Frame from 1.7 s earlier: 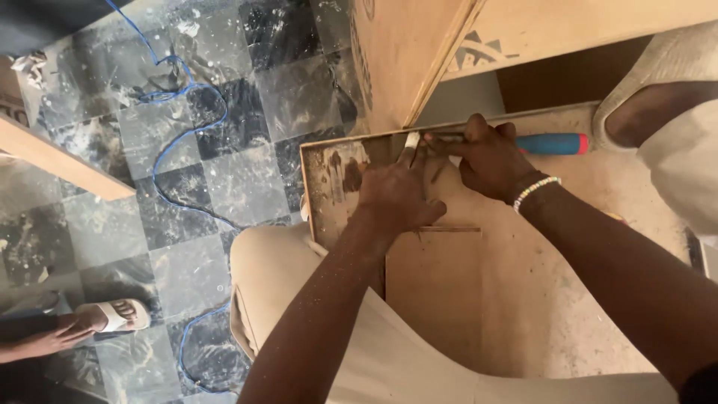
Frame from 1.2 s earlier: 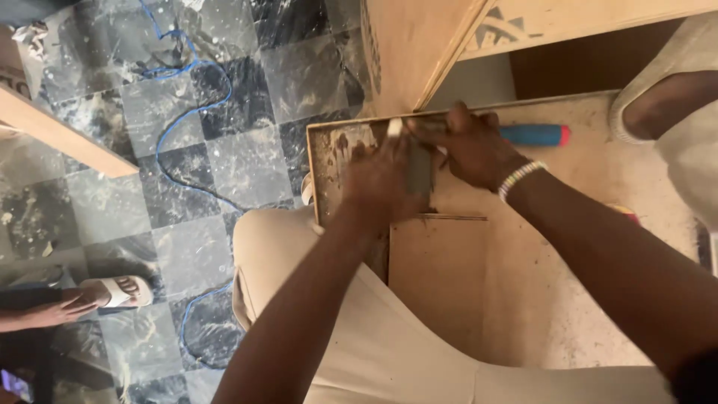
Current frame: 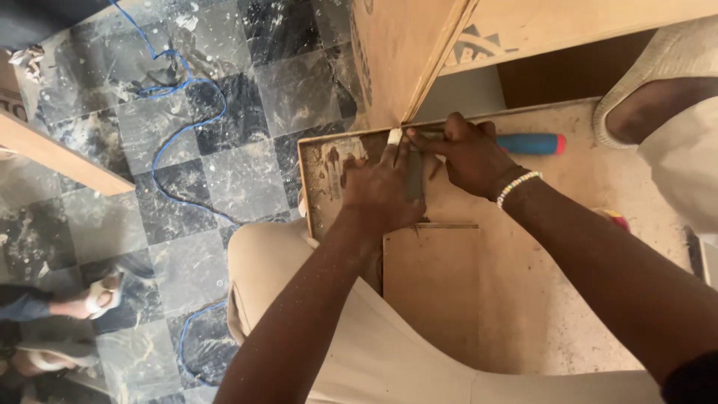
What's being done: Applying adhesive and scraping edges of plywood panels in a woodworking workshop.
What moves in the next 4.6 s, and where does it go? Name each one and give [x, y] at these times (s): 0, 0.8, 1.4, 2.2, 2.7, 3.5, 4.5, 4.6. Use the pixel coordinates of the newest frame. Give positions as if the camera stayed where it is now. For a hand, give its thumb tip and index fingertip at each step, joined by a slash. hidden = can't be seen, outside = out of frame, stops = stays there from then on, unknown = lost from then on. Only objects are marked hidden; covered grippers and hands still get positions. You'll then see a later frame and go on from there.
wide chisel with blue and red handle: [505, 143] [515, 189] [512, 202] [516, 143] [518, 159] [511, 159] [508, 145] [506, 144]
left hand: [415, 211]/[402, 141] [423, 263]/[410, 186] [427, 266]/[415, 187] [423, 215]/[414, 134] [425, 234]/[410, 157] [423, 222]/[408, 146] [420, 215]/[408, 140] [418, 205]/[404, 135]
right hand: [453, 158]/[407, 141] [453, 206]/[422, 196] [454, 214]/[436, 207] [454, 162]/[423, 150] [461, 177]/[424, 161] [453, 175]/[424, 163] [450, 163]/[415, 148] [442, 161]/[409, 136]

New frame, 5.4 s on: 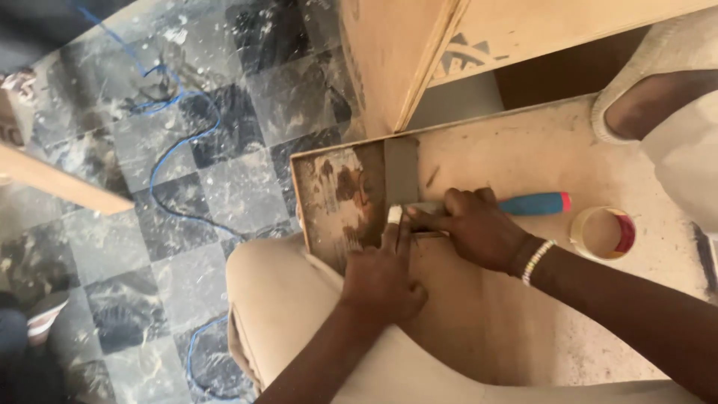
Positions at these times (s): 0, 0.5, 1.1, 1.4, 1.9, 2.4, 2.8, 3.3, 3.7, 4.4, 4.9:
wide chisel with blue and red handle: [509, 205] [504, 209] [504, 205] [504, 147] [509, 156] [507, 177] [509, 202] [509, 190] [506, 148] [509, 174] [502, 155]
left hand: [421, 279]/[402, 200] [421, 277]/[396, 203] [418, 273]/[397, 198] [423, 225]/[402, 156] [424, 234]/[406, 169] [421, 242]/[402, 176] [420, 279]/[401, 208] [418, 254]/[403, 187] [414, 222]/[401, 161] [419, 242]/[404, 172] [412, 221]/[395, 155]
right hand: [451, 230]/[410, 218] [441, 221]/[411, 204] [446, 218]/[404, 198] [447, 173]/[410, 157] [454, 179]/[418, 164] [455, 195]/[426, 177] [455, 217]/[414, 204] [446, 204]/[413, 184] [440, 173]/[405, 155] [450, 193]/[412, 175] [444, 173]/[405, 155]

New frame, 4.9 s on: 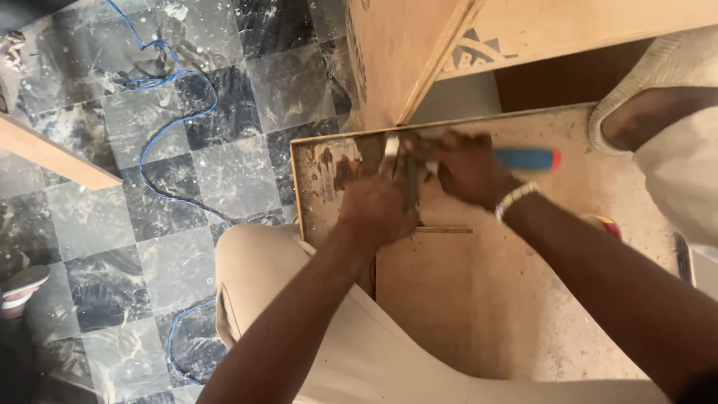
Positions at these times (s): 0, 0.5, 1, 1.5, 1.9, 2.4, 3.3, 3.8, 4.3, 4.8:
wide chisel with blue and red handle: [503, 157] [502, 148] [498, 160] [503, 189] [506, 191] [509, 168] [506, 185] [508, 204] [508, 207] [507, 199]
left hand: [410, 216]/[398, 150] [412, 218]/[397, 147] [408, 232]/[394, 159] [414, 266]/[399, 185] [415, 259]/[399, 183] [416, 224]/[403, 150] [421, 251]/[403, 179] [423, 264]/[403, 195] [419, 266]/[403, 194] [417, 253]/[400, 182]
right hand: [444, 171]/[407, 151] [445, 165]/[405, 146] [446, 179]/[405, 161] [451, 210]/[423, 197] [444, 203]/[411, 184] [449, 176]/[410, 152] [446, 201]/[413, 180] [442, 210]/[411, 193] [449, 213]/[412, 194] [452, 209]/[410, 191]

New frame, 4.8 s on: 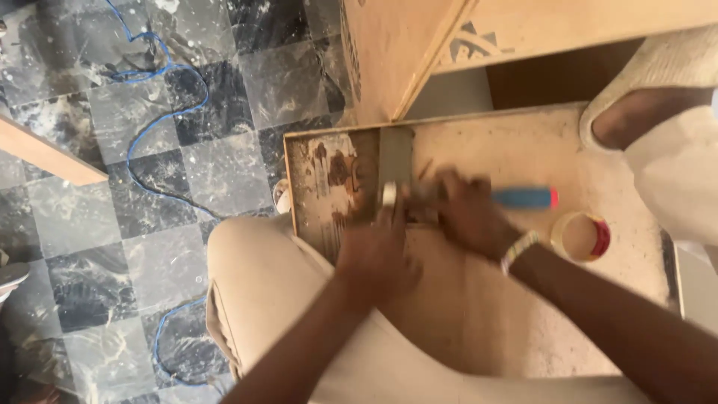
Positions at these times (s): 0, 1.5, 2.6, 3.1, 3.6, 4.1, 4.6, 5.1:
wide chisel with blue and red handle: [500, 199] [509, 160] [513, 156] [512, 169] [514, 209] [513, 209] [510, 195] [507, 180]
left hand: [410, 252]/[394, 180] [411, 219]/[404, 147] [418, 219]/[406, 151] [416, 253]/[406, 169] [414, 261]/[405, 186] [416, 275]/[406, 200] [419, 264]/[405, 186] [418, 239]/[401, 164]
right hand: [446, 209]/[405, 190] [444, 171]/[411, 149] [451, 165]/[414, 149] [459, 189]/[415, 177] [457, 216]/[423, 199] [452, 215]/[410, 205] [454, 207]/[409, 189] [453, 190]/[408, 167]

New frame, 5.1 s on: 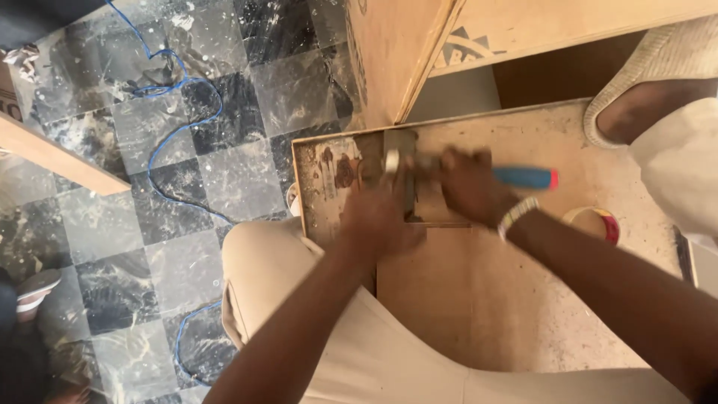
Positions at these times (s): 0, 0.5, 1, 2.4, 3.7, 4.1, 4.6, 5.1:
wide chisel with blue and red handle: [501, 175] [497, 153] [502, 138] outside outside outside outside outside
left hand: [417, 235]/[398, 164] [413, 214]/[397, 145] [413, 204]/[398, 137] unknown
right hand: [451, 188]/[406, 167] [444, 171]/[405, 151] [448, 156]/[407, 140] [712, 127]/[643, 117] [655, 204]/[594, 197] [660, 187]/[602, 177] [671, 196]/[627, 178] [694, 193]/[627, 175]

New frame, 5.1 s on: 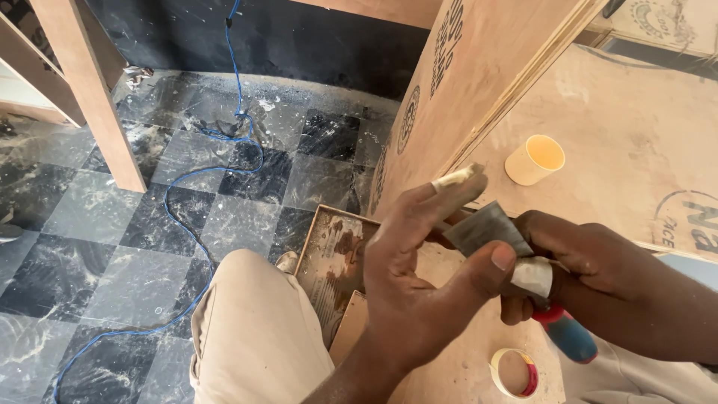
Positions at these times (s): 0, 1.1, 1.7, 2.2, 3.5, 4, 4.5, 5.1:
wide chisel with blue and red handle: [541, 303] [530, 295] [538, 291] [536, 296] [545, 294] [543, 296] [553, 289] [556, 286]
left hand: [508, 258]/[472, 185] [471, 233]/[452, 213] [422, 208]/[427, 194] [443, 220]/[446, 214] [497, 258]/[461, 211] [487, 245]/[436, 183] [422, 211]/[402, 178] [428, 205]/[406, 181]
right hand: [538, 281]/[510, 262] [519, 282]/[489, 251] [536, 277]/[506, 262] [531, 270]/[509, 264] [529, 266]/[511, 252] [539, 266]/[509, 244] [525, 248]/[519, 237] [529, 244]/[522, 232]

